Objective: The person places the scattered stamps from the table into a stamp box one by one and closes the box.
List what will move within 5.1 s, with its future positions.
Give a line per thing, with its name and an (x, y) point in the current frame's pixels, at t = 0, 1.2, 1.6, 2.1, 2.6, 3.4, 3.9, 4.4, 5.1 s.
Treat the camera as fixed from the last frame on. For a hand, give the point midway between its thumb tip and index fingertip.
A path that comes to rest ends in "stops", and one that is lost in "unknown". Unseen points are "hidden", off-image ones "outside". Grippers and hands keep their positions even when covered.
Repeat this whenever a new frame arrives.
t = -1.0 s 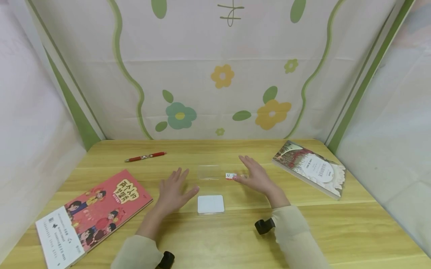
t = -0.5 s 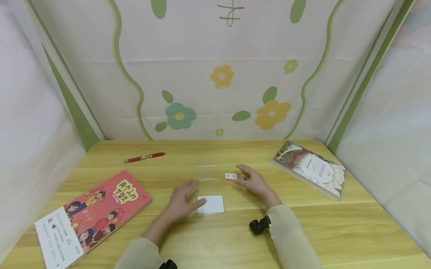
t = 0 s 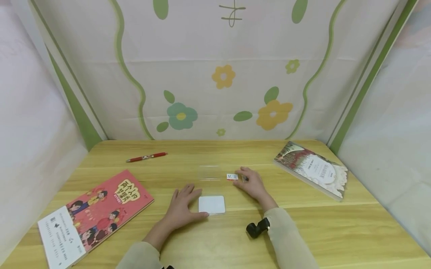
white stamp with red stripe: (232, 177) (233, 179) (234, 179) (234, 179) (234, 178) (225, 177) (209, 197) (207, 203) (205, 205)
right hand: (235, 178) (235, 181) (235, 181) (234, 180) (234, 178) (226, 177) (210, 196) (207, 202) (206, 204)

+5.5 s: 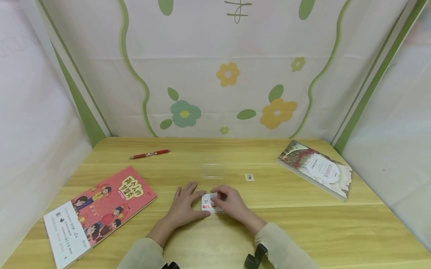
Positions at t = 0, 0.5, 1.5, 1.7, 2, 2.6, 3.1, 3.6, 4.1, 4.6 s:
small square picture stamp: (249, 177) (249, 177) (249, 177) (248, 177) (248, 177) (249, 178) (249, 177) (248, 176) (235, 179) (223, 196)
right hand: (210, 197) (230, 177) (251, 175) (250, 176) (250, 177) (250, 179) (249, 178) (248, 174) (234, 179) (222, 196)

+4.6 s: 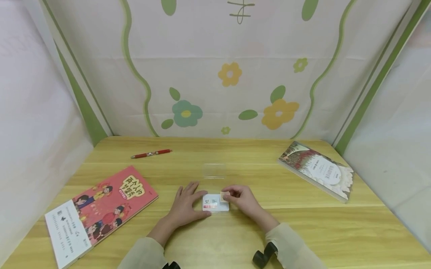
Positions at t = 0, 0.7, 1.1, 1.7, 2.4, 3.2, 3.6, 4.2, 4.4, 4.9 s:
clear plastic box lid: (214, 170) (214, 170) (214, 170) (214, 170) (214, 170) (214, 170) (214, 171) (214, 169) (215, 167) (216, 183)
right hand: (223, 196) (220, 201) (220, 202) (220, 202) (230, 176) (222, 170) (220, 171) (221, 169) (222, 168) (223, 183)

